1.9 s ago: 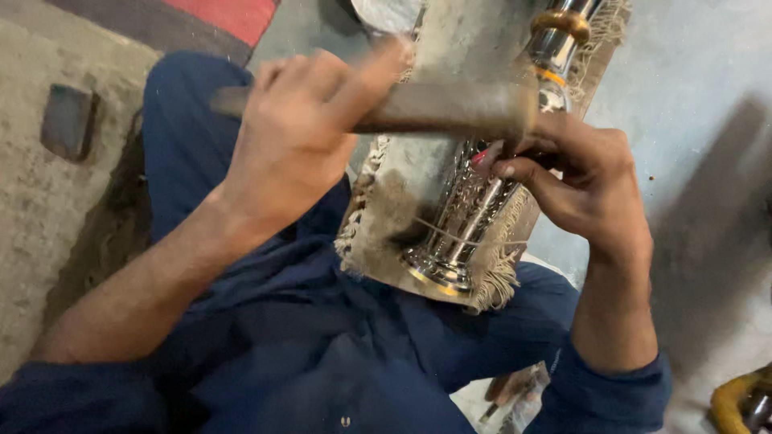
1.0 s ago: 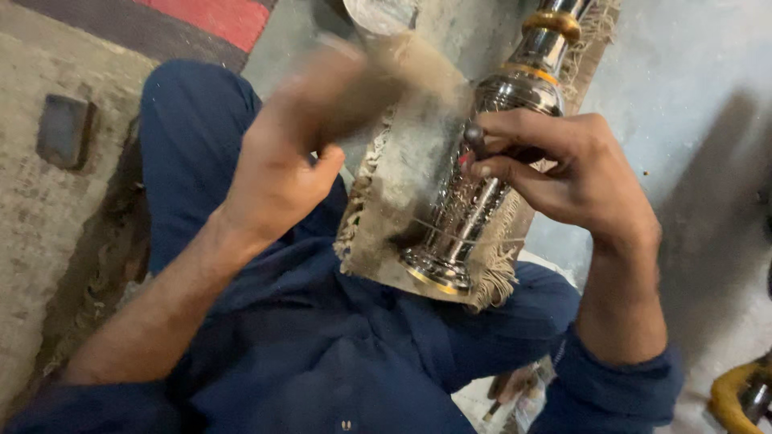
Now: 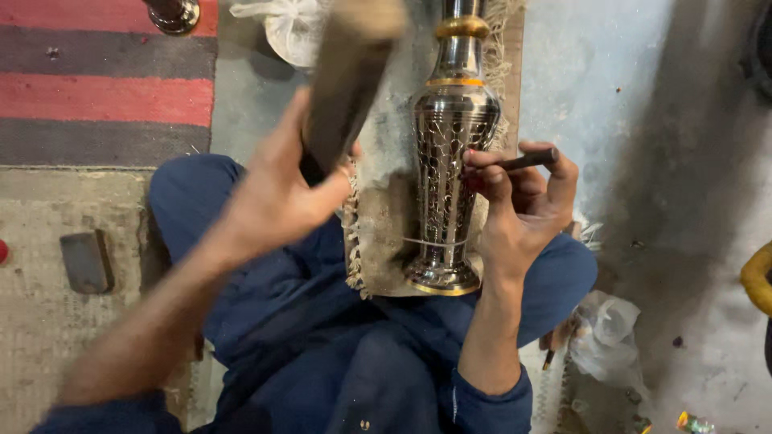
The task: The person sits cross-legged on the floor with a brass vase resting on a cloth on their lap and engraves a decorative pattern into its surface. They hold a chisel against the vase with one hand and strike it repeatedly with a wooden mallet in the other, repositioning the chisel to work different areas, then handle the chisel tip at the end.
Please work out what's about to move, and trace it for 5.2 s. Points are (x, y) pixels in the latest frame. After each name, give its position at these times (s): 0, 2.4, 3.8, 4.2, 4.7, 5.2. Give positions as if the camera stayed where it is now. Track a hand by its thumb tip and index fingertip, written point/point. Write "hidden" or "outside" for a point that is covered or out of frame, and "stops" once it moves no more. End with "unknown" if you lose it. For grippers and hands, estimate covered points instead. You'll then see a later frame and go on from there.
wooden mallet stick: (340, 102) hidden (311, 145) (296, 256) (310, 224) (313, 207)
dark metal chisel: (513, 164) (493, 163) (540, 183) (601, 128) hidden hidden
right hand: (497, 162)/(528, 146) (477, 165)/(512, 148) (520, 172)/(537, 160) (585, 111)/(590, 120) (619, 270)/(587, 253) (573, 306)/(558, 317)

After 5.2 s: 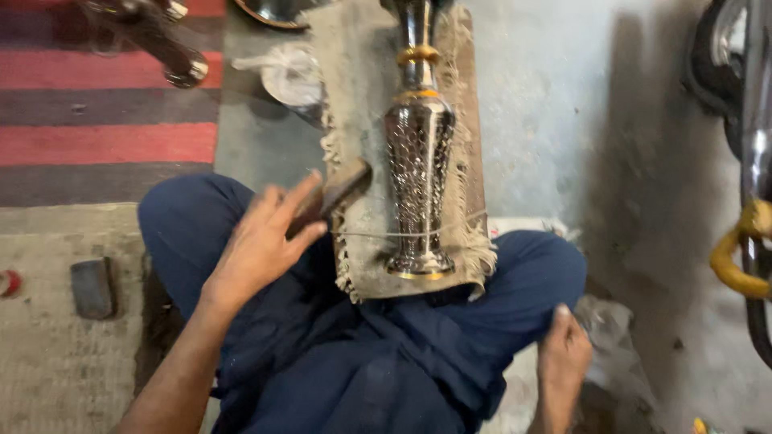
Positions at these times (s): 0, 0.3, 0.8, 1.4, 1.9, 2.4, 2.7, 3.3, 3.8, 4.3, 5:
wooden mallet stick: (304, 217) (301, 231) (301, 231) (301, 231) (301, 231) (302, 208) (299, 182) (316, 160) (314, 155) (312, 152) (303, 126)
dark metal chisel: hidden hidden hidden (502, 157) (439, 147) (434, 157) (428, 155) (422, 158) (426, 158) (426, 162) (426, 167)
left hand: (321, 225)/(314, 172) (473, 292)/(501, 270) (453, 290)/(466, 284) (462, 277)/(468, 263) (429, 276)/(435, 258) (312, 243)/(295, 221) (316, 237)/(297, 193) (304, 202)/(310, 128) (292, 188)/(319, 115) (287, 170)/(316, 111) (277, 150)/(322, 107)
right hand: (563, 309)/(552, 323) (586, 262)/(588, 289) (525, 245)/(534, 255) (495, 163)/(493, 144) (441, 165)/(434, 129) (431, 172)/(427, 136) (424, 169)/(424, 138) (423, 172)/(418, 138) (421, 173)/(419, 140) (422, 178)/(420, 146) (421, 182)/(416, 151)

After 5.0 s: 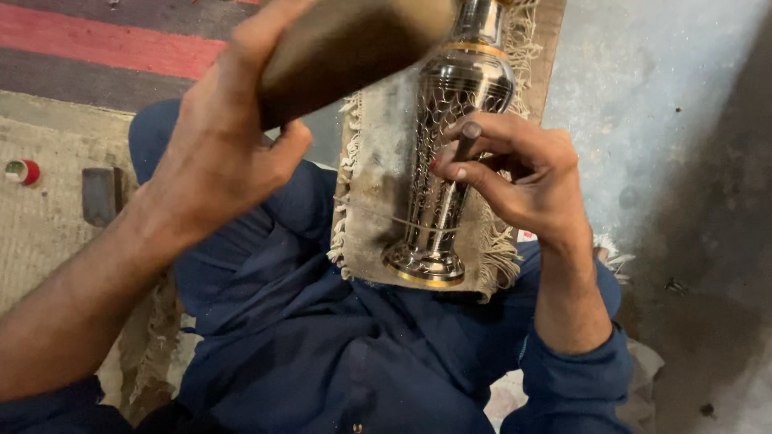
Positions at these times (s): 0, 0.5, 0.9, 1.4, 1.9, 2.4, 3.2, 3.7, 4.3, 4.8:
wooden mallet stick: (320, 66) (318, 94) (320, 63) (299, 107) (232, 118) (307, 108) (318, 83) (323, 109) (326, 79) (319, 105)
dark metal chisel: (463, 149) (463, 151) (468, 140) (466, 135) (459, 128) (460, 128) (462, 131) (466, 136) (465, 132) (471, 128)
left hand: (288, 91)/(343, 44) (297, 86)/(349, 39) (304, 120)/(315, 21) (280, 126)/(298, 54) (330, 159)/(297, 103) (300, 163)/(282, 86) (301, 130)/(333, 62) (294, 115)/(332, 55) (304, 122)/(308, 56) (302, 127)/(333, 48)
right hand: (453, 166)/(455, 126) (454, 169)/(455, 129) (456, 161)/(463, 115) (470, 145)/(474, 118) (459, 150)/(453, 101) (455, 150)/(458, 98) (454, 151)/(455, 114) (457, 154)/(455, 119) (463, 152)/(455, 116) (464, 148)/(461, 108)

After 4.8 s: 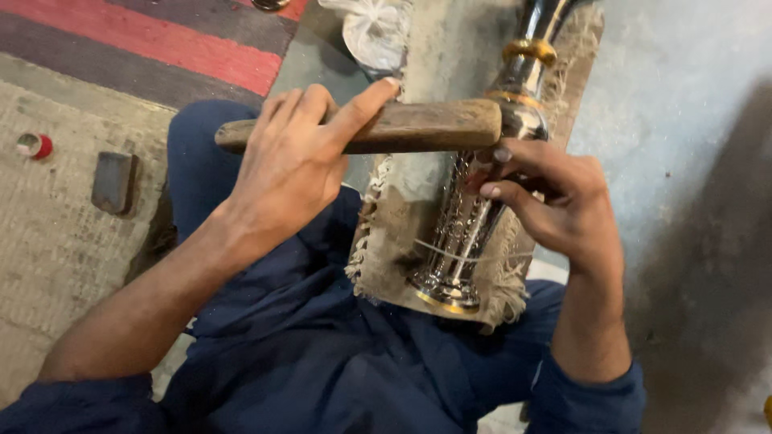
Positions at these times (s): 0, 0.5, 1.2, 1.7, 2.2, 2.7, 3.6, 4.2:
wooden mallet stick: (362, 129) (347, 105) (355, 109) (374, 123) (381, 100) (371, 116) (370, 114) (361, 74)
dark metal chisel: (497, 169) (483, 168) (496, 156) (498, 158) (498, 161) (496, 164) (496, 164) (500, 144)
left hand: (337, 145)/(386, 80) (331, 148)/(381, 89) (355, 171)/(347, 117) (349, 152)/(376, 78) (343, 126)/(382, 73) (341, 119)/(389, 68) (342, 122)/(379, 69) (354, 140)/(348, 49)
right hand: (487, 186)/(491, 150) (481, 186)/(485, 145) (485, 175)/(499, 134) (487, 177)/(504, 141) (486, 177)/(494, 140) (487, 179)/(493, 148) (488, 182)/(489, 149) (486, 167)/(500, 126)

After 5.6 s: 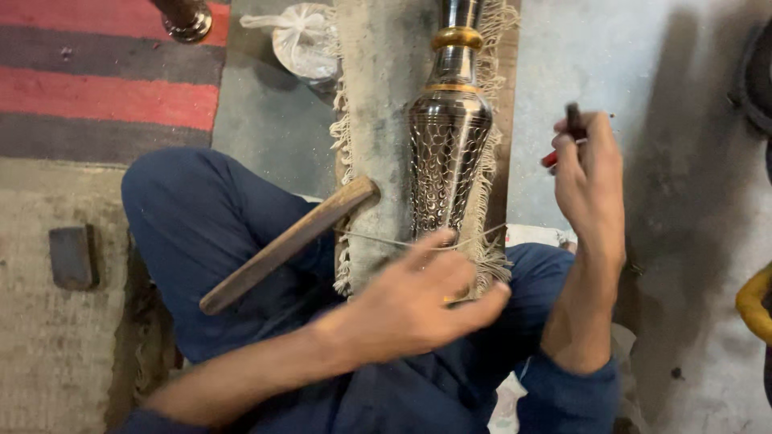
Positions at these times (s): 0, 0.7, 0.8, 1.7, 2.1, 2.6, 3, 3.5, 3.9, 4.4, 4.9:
wooden mallet stick: (289, 244) (289, 244) (291, 241) (326, 104) (337, 91) (364, 90) (368, 82) (327, 78) (329, 74) (291, 89) (373, 98)
dark metal chisel: (575, 133) (514, 176) (495, 168) (477, 167) (486, 159) (480, 164) (481, 163) (477, 160) (473, 161) (529, 186) (494, 185)
left hand: (453, 303)/(481, 284) (396, 272)/(396, 255) (338, 250)/(334, 213) (313, 109)/(359, 59) (305, 116)/(331, 47) (310, 105)/(342, 52) (313, 100)/(337, 57) (312, 89)/(340, 41) (316, 82)/(339, 37) (339, 166)/(342, 90) (330, 142)/(354, 73)
right hand: (562, 133)/(565, 128) (496, 188)/(516, 156) (479, 178)/(494, 148) (467, 174)/(482, 149) (471, 167)/(495, 142) (466, 169)/(489, 147) (469, 169)/(491, 148) (463, 170)/(482, 143) (457, 170)/(481, 137) (504, 182)/(539, 171) (473, 183)/(511, 173)

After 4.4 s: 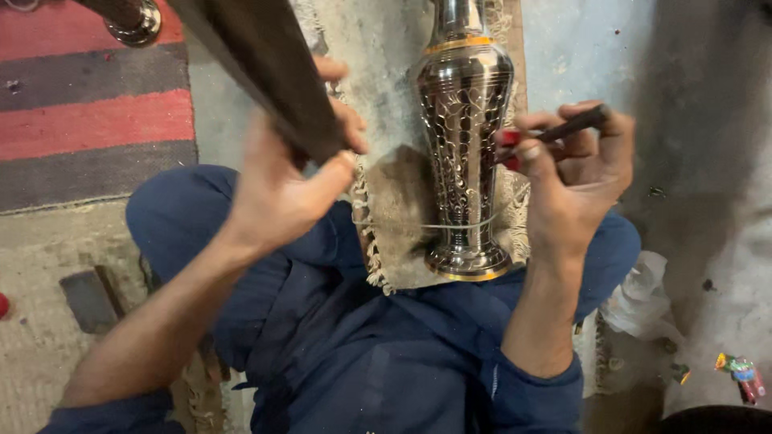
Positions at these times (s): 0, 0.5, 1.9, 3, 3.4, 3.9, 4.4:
wooden mallet stick: (280, 78) (371, 69) (423, 48) (435, 30) (397, 45) (349, 65) (284, 80)
dark metal chisel: (555, 133) (517, 140) (514, 136) (509, 136) (524, 131) (506, 143) (513, 132)
left hand: (348, 154)/(336, 68) (332, 129)/(344, 44) (332, 53)/outside (321, 42)/outside (324, 85)/(366, 1) (362, 139)/(353, 53) (299, 97)/(339, 36)
right hand: (527, 134)/(564, 114) (494, 142)/(535, 123) (491, 137)/(532, 120) (487, 141)/(523, 116) (497, 138)/(533, 113) (488, 149)/(512, 123) (493, 139)/(516, 109)

